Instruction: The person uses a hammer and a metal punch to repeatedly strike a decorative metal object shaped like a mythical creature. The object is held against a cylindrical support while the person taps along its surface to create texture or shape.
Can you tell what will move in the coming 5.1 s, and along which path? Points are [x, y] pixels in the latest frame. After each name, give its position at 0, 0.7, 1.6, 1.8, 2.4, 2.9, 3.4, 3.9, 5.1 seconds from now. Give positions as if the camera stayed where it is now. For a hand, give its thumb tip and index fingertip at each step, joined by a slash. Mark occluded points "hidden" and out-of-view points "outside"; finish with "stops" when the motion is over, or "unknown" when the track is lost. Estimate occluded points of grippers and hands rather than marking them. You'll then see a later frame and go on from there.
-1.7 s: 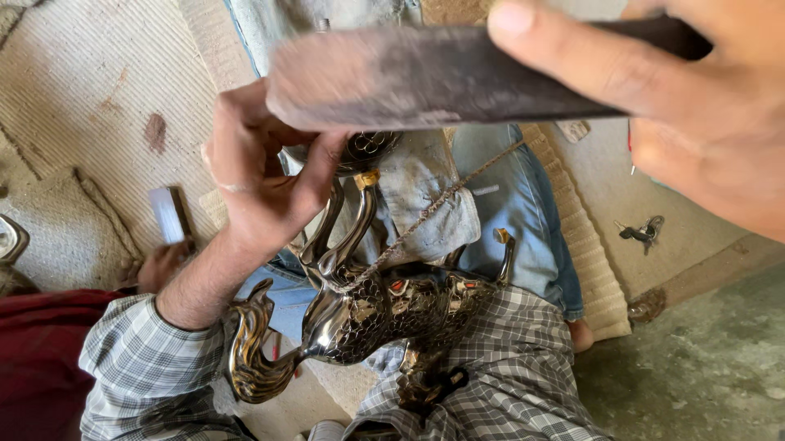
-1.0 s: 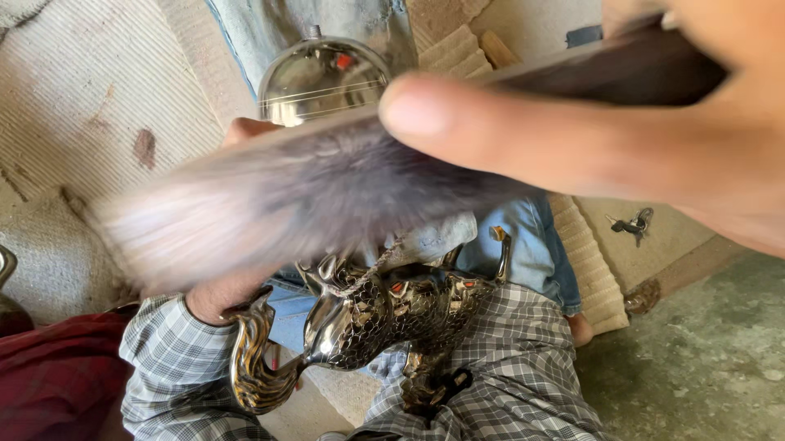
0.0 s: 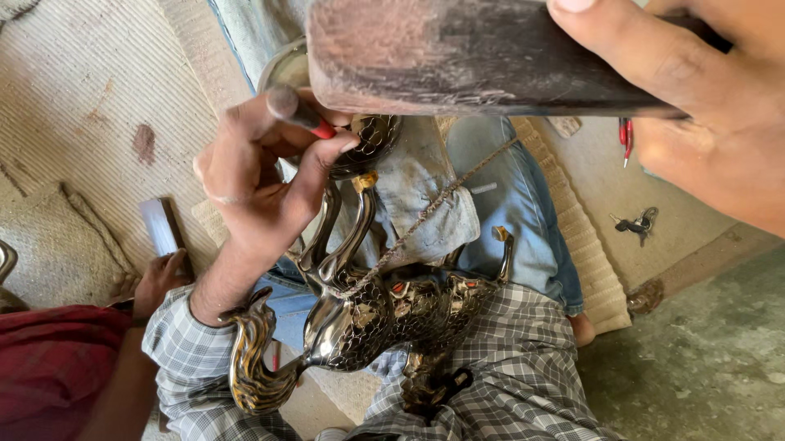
dark wooden mallet: [497, 56] [441, 103] [419, 156] [466, 124] [574, 79] [507, 95] [607, 167] [528, 208] [558, 196]
metal punch with red grip: [307, 118] hidden hidden [252, 126] [376, 104] [397, 116] [425, 165] [425, 180] [438, 164]
left hand: [338, 124]/[310, 103] [330, 169]/[300, 140] [337, 157]/[297, 129] [315, 141]/[274, 109] [373, 122]/[372, 86] [377, 130]/[404, 82] [385, 159]/[460, 148] [373, 178]/[454, 171] [383, 142]/[472, 155]
right hand: [638, 87]/[560, 19] [598, 112]/[531, 78] [551, 159]/[563, 97] [605, 119]/[542, 88] [581, 129]/[636, 81] [551, 140]/[585, 92] [513, 157]/[559, 140] [505, 161]/[537, 168] [489, 145]/[531, 132]

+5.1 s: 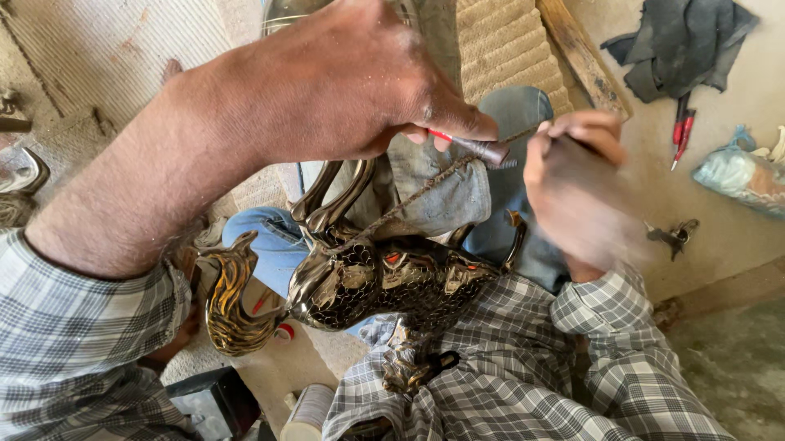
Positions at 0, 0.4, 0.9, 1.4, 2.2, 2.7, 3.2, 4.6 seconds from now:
dark wooden mallet: [591, 202] [688, 191] [605, 83] [740, 111] [590, 97] [521, 129] [668, 165] [508, 94]
metal punch with red grip: [466, 143] [474, 124] [390, 65] [388, 81] [437, 96] [449, 128] [461, 116] [356, 83]
left hand: [412, 112]/[505, 139] [386, 119]/[488, 107] [386, 73]/[374, 52] [391, 81]/[382, 63] [378, 100]/[454, 84] [383, 121]/[478, 111] [416, 113]/[481, 109] [364, 74]/[348, 63]
right hand: [526, 138]/[575, 129] [553, 124]/[582, 111] [571, 148]/[671, 84] [613, 130]/[685, 117] [556, 148]/[648, 117] [538, 159]/[579, 143] [545, 156]/[647, 153] [602, 120]/[601, 122]

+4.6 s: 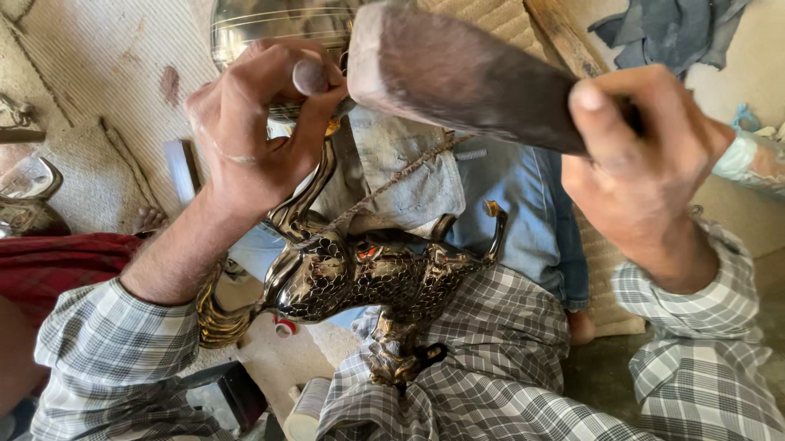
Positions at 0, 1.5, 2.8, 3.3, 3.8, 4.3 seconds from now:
dark wooden mallet: [478, 83] [528, 108] [599, 129] [649, 105] [507, 72] [546, 70]
metal punch with red grip: [312, 83] [420, 100] [365, 45] [391, 61] [362, 61] [330, 65]
left hand: [323, 73]/[298, 64] [363, 106]/[437, 79] [357, 77]/[337, 40] [324, 78]/[371, 34] [318, 83]/[345, 32] [304, 91]/[309, 52]
right hand: [587, 103]/[568, 110] [519, 160]/[586, 116] [514, 168]/[598, 138] [548, 158]/[669, 117] [566, 135]/[594, 80] [590, 115]/[590, 63]

